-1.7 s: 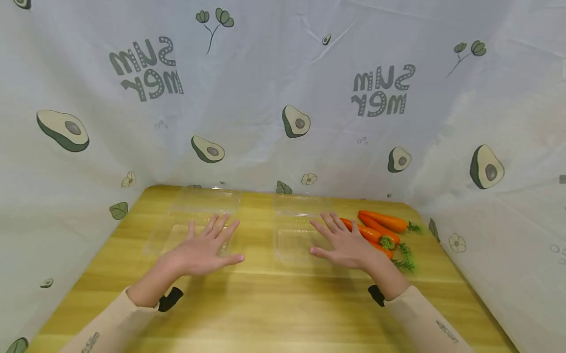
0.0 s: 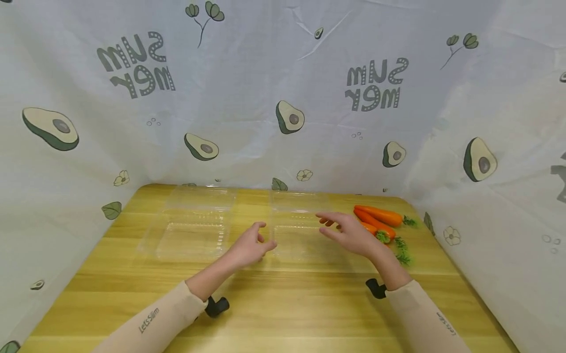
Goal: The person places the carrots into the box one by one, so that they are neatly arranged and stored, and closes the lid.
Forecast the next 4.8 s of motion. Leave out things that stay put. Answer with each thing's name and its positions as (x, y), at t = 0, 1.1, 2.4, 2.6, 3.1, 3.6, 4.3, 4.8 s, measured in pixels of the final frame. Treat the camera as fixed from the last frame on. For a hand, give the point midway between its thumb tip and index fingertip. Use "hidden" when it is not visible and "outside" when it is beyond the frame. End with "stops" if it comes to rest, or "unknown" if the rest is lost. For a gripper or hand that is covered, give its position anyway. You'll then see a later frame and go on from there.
orange carrot with green top: (368, 228) (368, 228) (368, 228) (368, 228) (368, 228) (352, 226) stops
right hand: (328, 224) (350, 207) (376, 220) (376, 224) (378, 230) (381, 232) (383, 234) (381, 237)

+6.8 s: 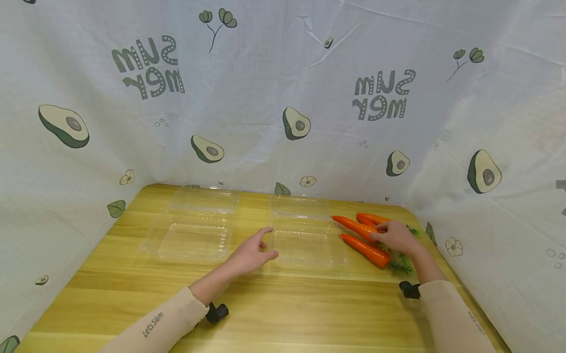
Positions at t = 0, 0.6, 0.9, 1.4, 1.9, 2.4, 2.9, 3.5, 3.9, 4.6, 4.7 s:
orange carrot with green top: (358, 227) (360, 224) (361, 221) (356, 218) (345, 216) (332, 219) (318, 226) (310, 232) (305, 236) (301, 239) (301, 239)
right hand: (382, 237) (388, 230) (390, 228) (382, 222) (371, 220) (357, 223) (344, 229) (334, 234) (331, 238) (328, 242) (327, 242)

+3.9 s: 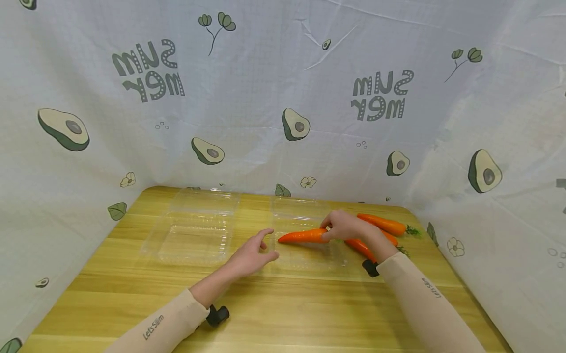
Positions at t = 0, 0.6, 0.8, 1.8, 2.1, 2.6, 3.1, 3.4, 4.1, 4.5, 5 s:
right hand: (332, 239) (328, 242) (327, 243) (327, 235) (330, 235) (341, 234) (357, 234) (364, 237) (382, 244) (389, 248) (393, 254)

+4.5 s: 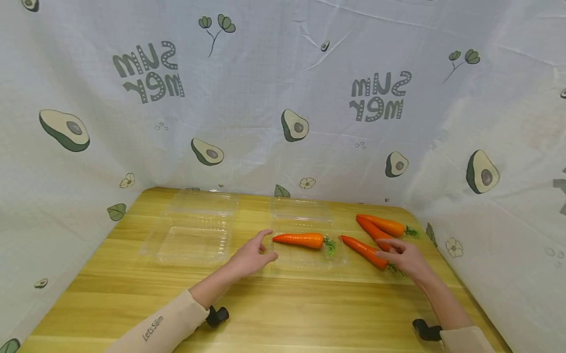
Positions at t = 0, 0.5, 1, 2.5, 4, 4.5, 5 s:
orange carrot with green top: (366, 251) (366, 251) (366, 251) (365, 252) (366, 239) (363, 232) (350, 230)
right hand: (388, 248) (392, 254) (392, 257) (392, 260) (396, 248) (391, 241) (379, 237)

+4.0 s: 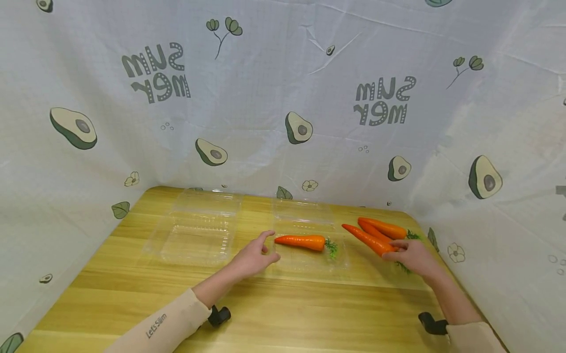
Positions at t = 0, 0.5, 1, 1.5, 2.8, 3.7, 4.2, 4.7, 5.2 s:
orange carrot with green top: (371, 241) (367, 234) (356, 232) (342, 233) (309, 244) (306, 252) stops
right hand: (398, 252) (393, 244) (381, 240) (366, 238) (335, 247) (332, 254) (328, 255) stops

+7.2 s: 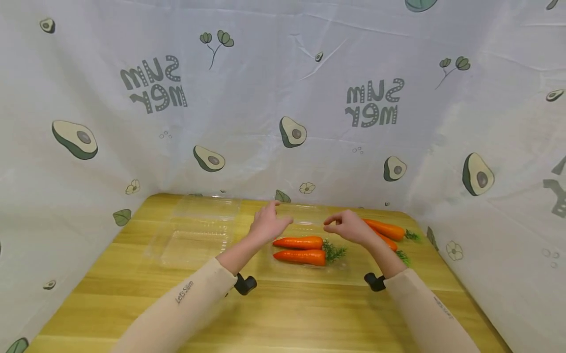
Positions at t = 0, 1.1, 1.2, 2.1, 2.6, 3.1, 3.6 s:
left hand: (297, 211) (288, 208) (287, 209) (278, 213) (277, 213) (277, 209) (278, 203)
right hand: (335, 229) (339, 215) (339, 215) (339, 224) (339, 220) (342, 216) (344, 214)

